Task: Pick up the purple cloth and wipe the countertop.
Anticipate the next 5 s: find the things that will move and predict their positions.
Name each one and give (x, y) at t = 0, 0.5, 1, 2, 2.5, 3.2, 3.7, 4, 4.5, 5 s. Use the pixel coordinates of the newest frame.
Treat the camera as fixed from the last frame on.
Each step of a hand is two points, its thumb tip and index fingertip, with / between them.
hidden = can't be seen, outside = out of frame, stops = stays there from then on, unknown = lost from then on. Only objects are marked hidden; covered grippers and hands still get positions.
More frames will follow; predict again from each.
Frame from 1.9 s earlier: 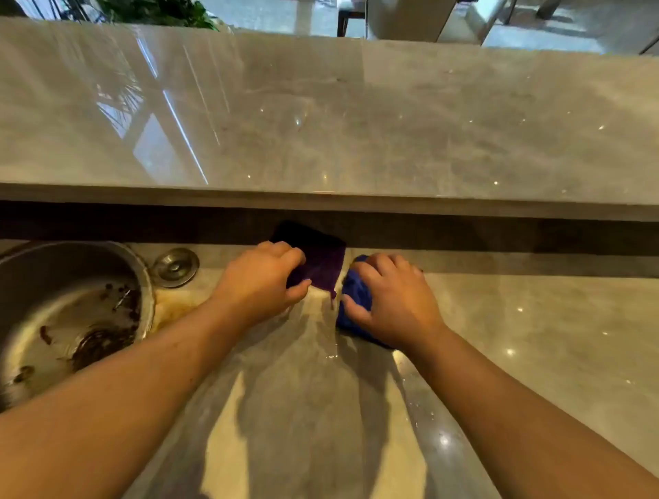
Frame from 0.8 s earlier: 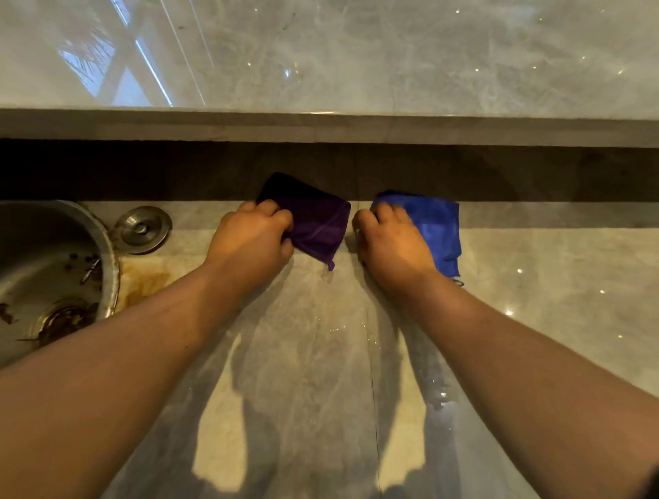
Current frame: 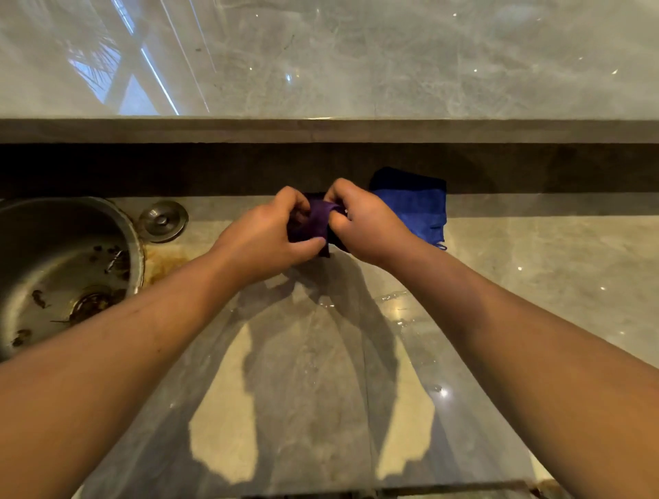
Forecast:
purple cloth: (316, 221) (357, 283) (461, 281) (372, 344) (352, 346) (511, 392) (482, 345) (340, 369) (343, 378) (265, 335)
left hand: (316, 237)/(309, 214) (399, 252)/(372, 242) (312, 298)/(286, 254) (268, 432)/(236, 374) stops
right hand: (332, 215)/(329, 211) (385, 272)/(408, 262) (490, 276)/(474, 273) (384, 384)/(367, 351) (332, 386)/(320, 348) (518, 441)/(498, 406) (478, 373)/(477, 357) (349, 413)/(348, 399) (353, 415)/(352, 407) (281, 378)/(279, 367)

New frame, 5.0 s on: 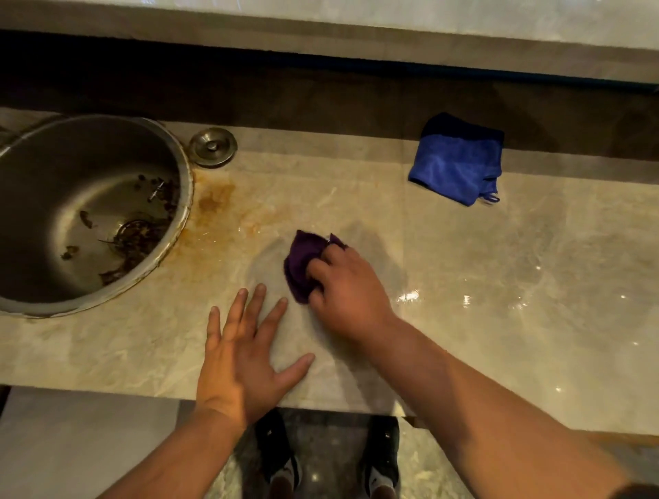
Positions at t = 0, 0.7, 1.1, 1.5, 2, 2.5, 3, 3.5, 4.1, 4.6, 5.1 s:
purple cloth: (311, 262) (322, 232) (223, 210) (241, 219) (354, 250) (396, 259) (488, 265) (367, 368) (397, 336) (509, 268) (391, 363)
left hand: (309, 350)/(280, 294) (304, 355)/(279, 307) (303, 356)/(276, 313) (304, 358)/(282, 318) (304, 360)/(280, 320) stops
right hand: (324, 304)/(322, 294) (336, 244)/(328, 237) (239, 228)/(231, 211) (254, 225)/(247, 208) (377, 253)/(366, 237) (419, 269)/(407, 251) (512, 272)/(501, 250) (383, 379)/(368, 361) (411, 368)/(405, 352) (519, 284)/(519, 263) (404, 350)/(395, 332)

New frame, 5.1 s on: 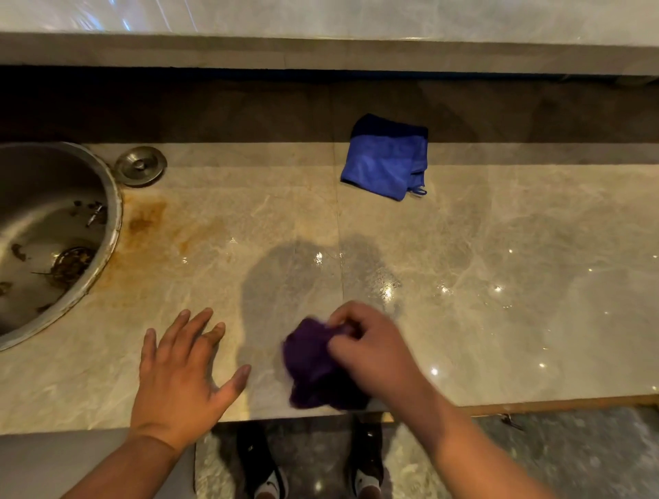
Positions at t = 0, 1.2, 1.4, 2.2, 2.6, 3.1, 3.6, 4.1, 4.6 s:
purple cloth: (321, 363) (215, 246) (188, 288) (319, 255) (326, 309) (284, 337) (349, 300) (271, 365) (271, 321)
left hand: (243, 368)/(217, 334) (240, 373)/(219, 340) (237, 373)/(214, 358) (243, 368)/(220, 332) (247, 376)/(219, 333) (216, 357)/(218, 330) (220, 357)/(220, 329) (220, 355)/(221, 330) (227, 316)/(243, 318)
right hand: (333, 349)/(325, 332) (219, 275)/(210, 263) (199, 309)/(188, 294) (313, 276)/(308, 261) (343, 298)/(334, 284) (282, 387)/(271, 372) (355, 293)/(348, 277) (280, 398)/(267, 386) (278, 302)/(260, 295)

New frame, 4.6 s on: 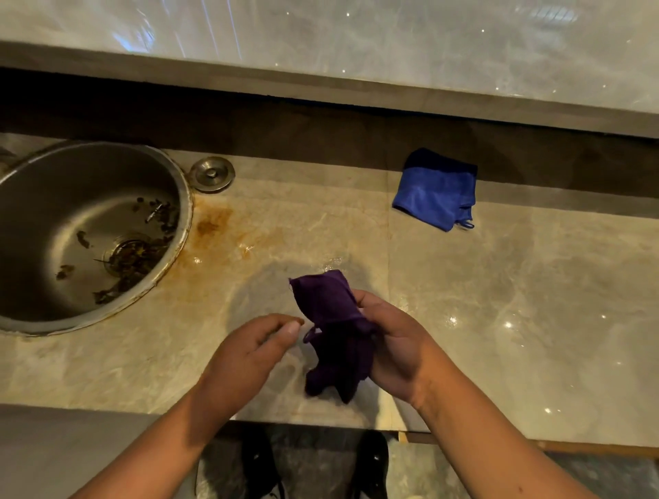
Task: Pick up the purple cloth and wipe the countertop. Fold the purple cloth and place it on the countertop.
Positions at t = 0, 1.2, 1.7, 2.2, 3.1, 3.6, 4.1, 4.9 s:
purple cloth: (336, 331) (341, 275) (349, 282) (364, 232) (324, 286) (314, 282) (344, 257) (328, 307)
left hand: (300, 322)/(309, 325) (287, 229)/(286, 253) (312, 246)/(313, 246) (415, 178)/(408, 128) (202, 261)/(208, 252) (185, 266)/(183, 235) (209, 224)/(203, 230) (300, 267)/(321, 254)
right hand: (347, 314)/(324, 306) (396, 275)/(397, 287) (419, 253)/(416, 249) (353, 277)/(309, 297) (414, 258)/(403, 277) (435, 233)/(425, 239) (457, 245)/(463, 257) (326, 292)/(328, 252)

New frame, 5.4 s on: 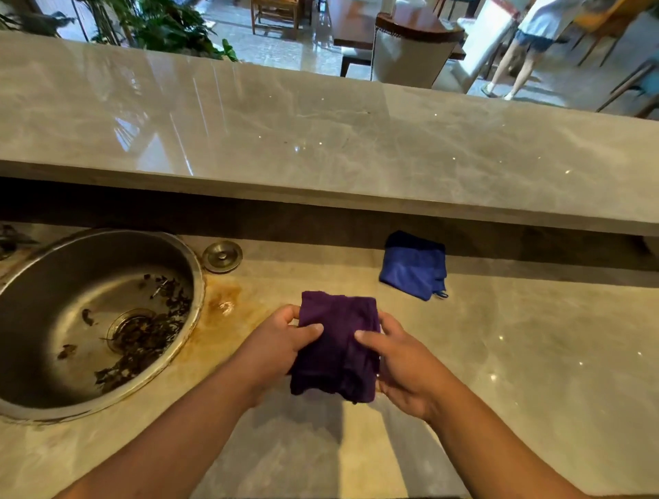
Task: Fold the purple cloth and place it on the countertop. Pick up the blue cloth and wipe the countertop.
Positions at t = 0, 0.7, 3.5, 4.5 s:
purple cloth: (336, 345) (345, 258) stops
blue cloth: (414, 265) (414, 265) (509, 396) (446, 389)
left hand: (319, 324)/(321, 317) (330, 258)/(321, 247) (252, 428)/(222, 412) (255, 416)/(226, 407)
right hand: (355, 336)/(352, 313) (368, 264)/(369, 248) (480, 378)/(489, 349) (404, 381)/(406, 353)

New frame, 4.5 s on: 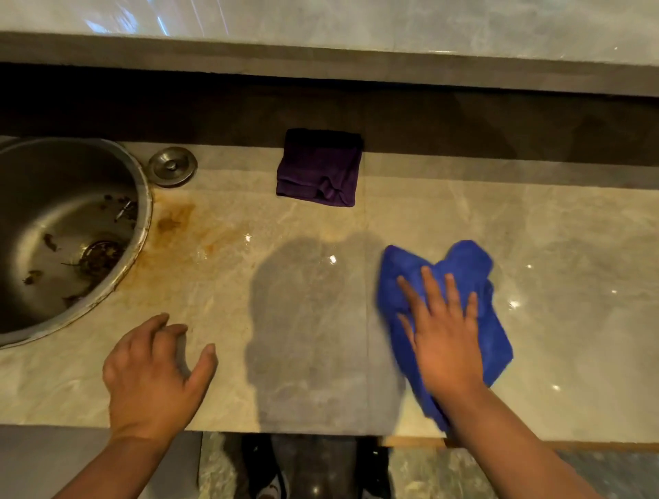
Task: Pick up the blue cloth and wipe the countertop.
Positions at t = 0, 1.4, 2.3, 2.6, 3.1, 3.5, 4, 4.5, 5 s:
blue cloth: (445, 321) (434, 284) (480, 317) (373, 291) (430, 349) (439, 369) (374, 368) (328, 328) (293, 342)
left hand: (207, 348)/(181, 336) (214, 358)/(181, 349) (281, 371)/(264, 336) (293, 373)/(277, 337) (294, 372)/(275, 337) (294, 371)/(275, 337) (292, 373)/(277, 337) (284, 381)/(270, 359) (267, 384)/(263, 372)
right hand: (391, 312)/(398, 280) (399, 277)/(404, 248) (445, 309)/(444, 277) (346, 307)/(346, 274) (401, 354)/(393, 317) (400, 384)/(390, 344) (347, 388)/(335, 346) (298, 353)/(284, 319) (268, 370)/(262, 345)

